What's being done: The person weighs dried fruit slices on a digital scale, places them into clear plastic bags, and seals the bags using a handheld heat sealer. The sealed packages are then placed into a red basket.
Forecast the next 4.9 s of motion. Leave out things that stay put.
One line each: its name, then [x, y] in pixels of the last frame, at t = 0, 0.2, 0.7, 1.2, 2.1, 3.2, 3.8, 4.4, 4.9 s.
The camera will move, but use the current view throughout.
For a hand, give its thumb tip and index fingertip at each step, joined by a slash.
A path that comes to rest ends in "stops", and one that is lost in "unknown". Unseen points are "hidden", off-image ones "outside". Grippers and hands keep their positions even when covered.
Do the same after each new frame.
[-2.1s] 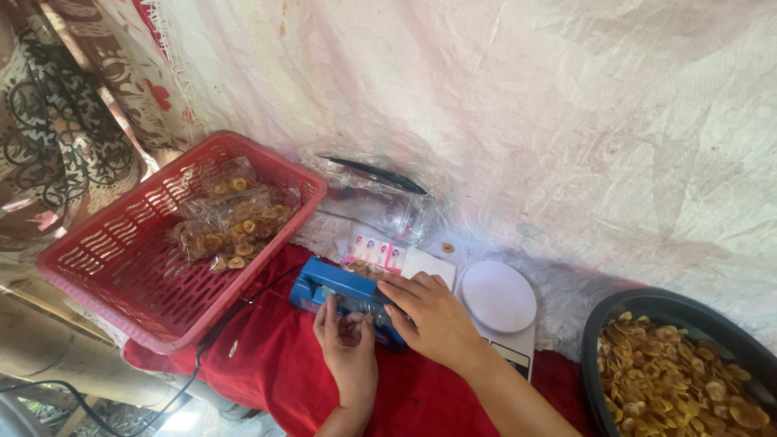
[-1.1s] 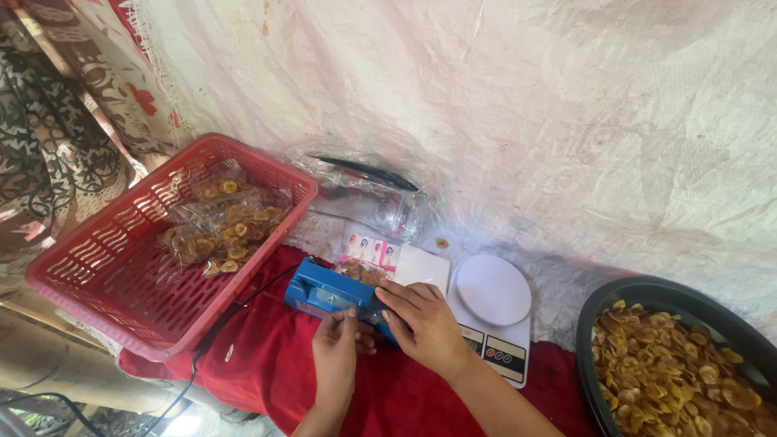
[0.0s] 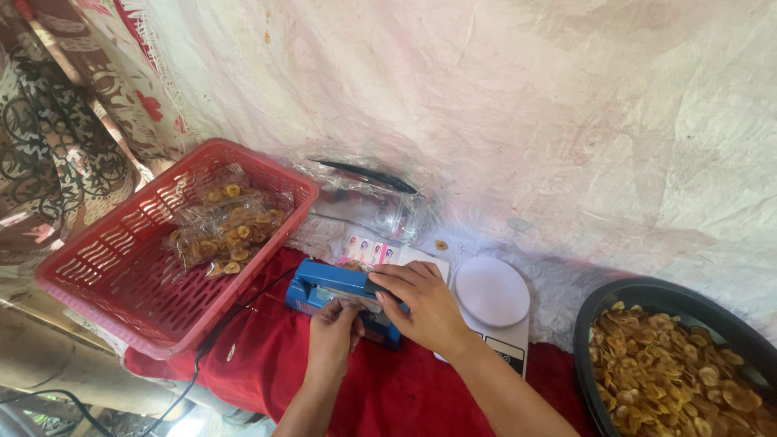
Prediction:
small filled bag of fruit slices: [352, 268] [376, 274] [442, 291] [494, 287] [471, 287] [485, 283] [545, 283] stops
left hand: [353, 301]/[361, 308] [355, 294]/[364, 301] [433, 274]/[437, 282] [487, 253]/[477, 243] [455, 266]/[460, 276] [459, 278]/[457, 264] [353, 353]/[363, 344] [361, 342]/[375, 339] [351, 343]/[368, 337]
right hand: [380, 297]/[373, 276] [373, 291]/[371, 254] [442, 317]/[443, 273] [513, 272]/[503, 265] [481, 288]/[469, 275] [508, 272]/[496, 271] [402, 351]/[413, 288] [393, 358]/[408, 303] [388, 351]/[403, 299]

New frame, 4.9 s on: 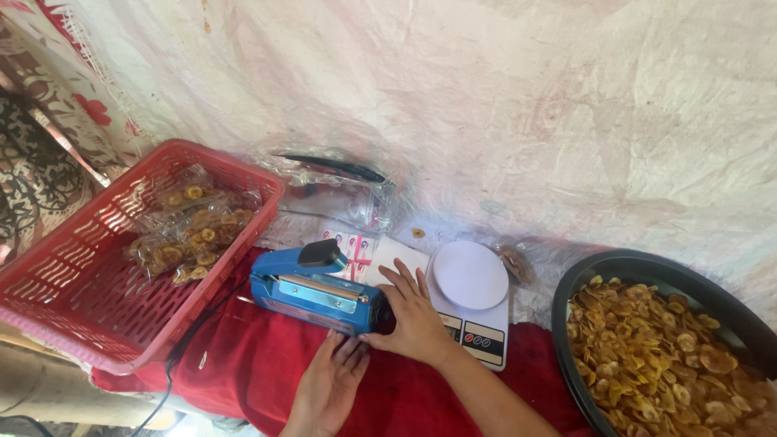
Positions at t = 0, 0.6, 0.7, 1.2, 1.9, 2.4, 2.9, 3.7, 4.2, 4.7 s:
blue heat sealer: [316, 291] [305, 279] [306, 280] [309, 279] [310, 277] [308, 279] [312, 279] [313, 284] [318, 279] [318, 279]
clear plastic bag: hidden hidden hidden hidden hidden hidden hidden [380, 324] [380, 324] [395, 316]
left hand: [330, 336]/[348, 329] [307, 316]/[333, 314] [309, 315]/[334, 314] [312, 314]/[339, 312] [315, 313]/[341, 314] [313, 314]/[340, 312] [321, 316]/[345, 316] [353, 351]/[346, 326] [360, 348]/[340, 312] [381, 328]/[383, 301]
right hand: [366, 341]/[378, 288] [368, 340]/[371, 288] [373, 327]/[370, 292] [374, 322]/[367, 302] [376, 321]/[369, 305] [377, 322]/[369, 307] [356, 341]/[375, 278] [396, 325]/[387, 303] [423, 274]/[420, 269] [406, 314]/[415, 301]

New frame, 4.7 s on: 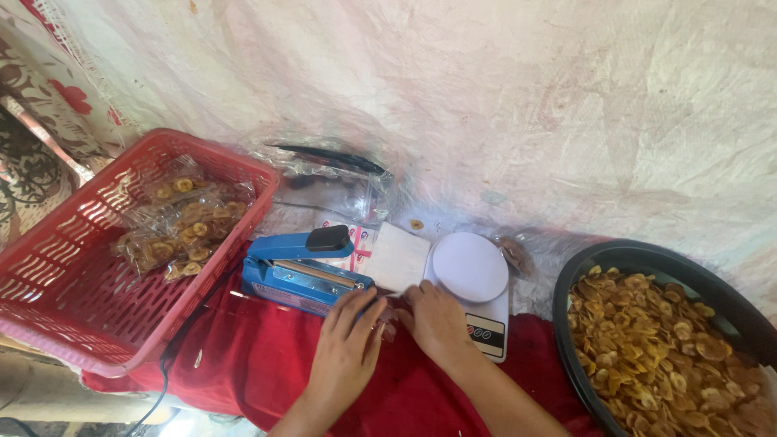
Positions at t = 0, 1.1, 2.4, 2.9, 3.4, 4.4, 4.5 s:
clear plastic bag: [391, 318] [491, 254] [538, 221] [532, 230] [519, 237] [563, 285] [565, 284]
left hand: [376, 330]/[378, 301] [452, 231]/[458, 234] [492, 210]/[504, 212] [507, 233]/[505, 238] [504, 227]/[493, 235] [531, 284]/[545, 269] [529, 282]/[542, 269]
right hand: [401, 313]/[409, 299] [532, 241]/[522, 228] [562, 233]/[595, 208] [557, 232]/[591, 210] [520, 242]/[520, 230] [589, 287]/[582, 280] [610, 298]/[608, 289]

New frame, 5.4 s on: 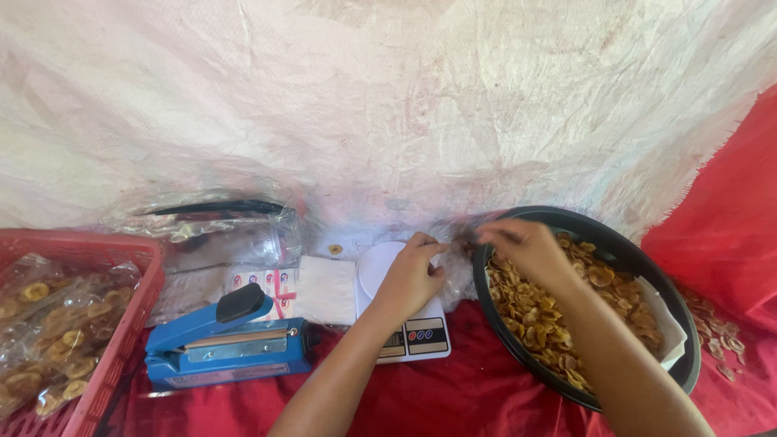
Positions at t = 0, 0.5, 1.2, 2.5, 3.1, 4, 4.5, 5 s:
dried fruit slice: hidden hidden hidden hidden hidden hidden [469, 247] [445, 254]
right hand: [490, 237]/[481, 232] [517, 265]/[511, 258] [456, 256]/[450, 244] [470, 258]/[456, 237] [504, 259]/[500, 254] [512, 267]/[506, 263] [485, 242]/[477, 237] [458, 247]/[452, 238]

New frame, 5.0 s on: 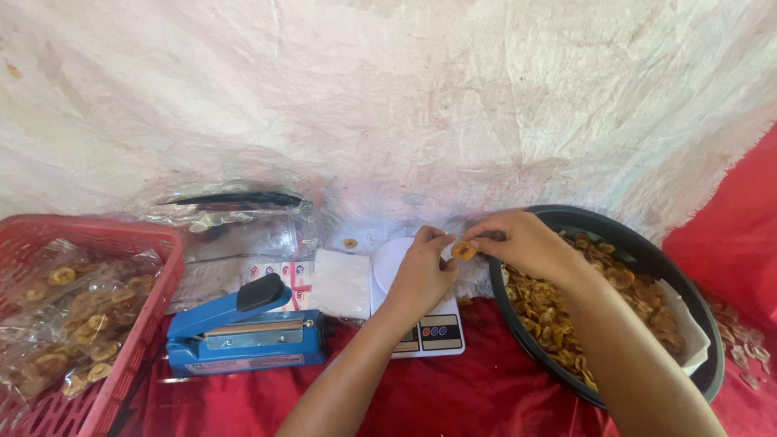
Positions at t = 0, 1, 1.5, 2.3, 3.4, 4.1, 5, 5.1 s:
clear plastic bag: [460, 262] [450, 257] [448, 256] [440, 257] [438, 259] stops
dried fruit slice: [464, 301] [467, 272] [470, 254] hidden hidden hidden hidden hidden
dried fruit slice: hidden hidden hidden hidden [551, 247] [447, 235] stops
left hand: [453, 265]/[455, 239] [442, 255]/[444, 228] [440, 259]/[445, 226] [436, 249]/[438, 218] [442, 251]/[443, 222] stops
right hand: [476, 245]/[469, 235] [472, 324]/[464, 310] [478, 256]/[474, 246] [528, 225]/[523, 218] [556, 245]/[550, 241] [456, 233]/[453, 223] [452, 243]/[458, 239] [447, 248]/[449, 241]

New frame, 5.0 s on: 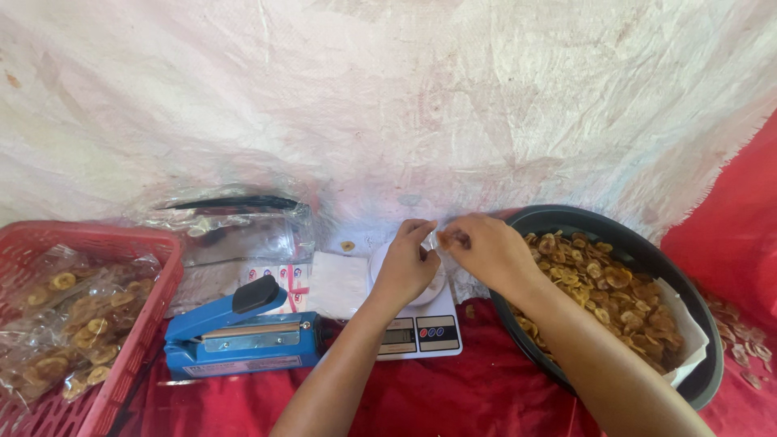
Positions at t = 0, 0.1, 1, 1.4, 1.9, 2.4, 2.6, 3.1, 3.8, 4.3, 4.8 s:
clear plastic bag: [433, 260] [435, 262] [429, 258] [434, 259] [432, 258] [435, 261] [438, 262] [421, 255] [413, 245] stops
dried fruit slice: [442, 239] [440, 239] [427, 238] [432, 239] [429, 239] [434, 244] [439, 244] [419, 231] [412, 226] hidden hidden
dried fruit slice: hidden hidden hidden hidden hidden [543, 247] [528, 243] [489, 232] [429, 214] [418, 219] [417, 224]
left hand: [432, 254]/[436, 224] [433, 253]/[436, 225] [430, 243]/[428, 220] [430, 248]/[430, 219] [430, 243]/[429, 219] [432, 250]/[434, 223] [434, 253]/[438, 222] [416, 239]/[417, 209] stops
right hand: [445, 241]/[452, 237] [441, 246]/[442, 239] [469, 307]/[469, 309] [465, 321]/[463, 322] [589, 258]/[583, 250] [558, 246]/[555, 244] [490, 239]/[482, 235] [451, 227]/[443, 217] [429, 222]/[435, 224] [421, 225]/[430, 223] [416, 231]/[423, 224]

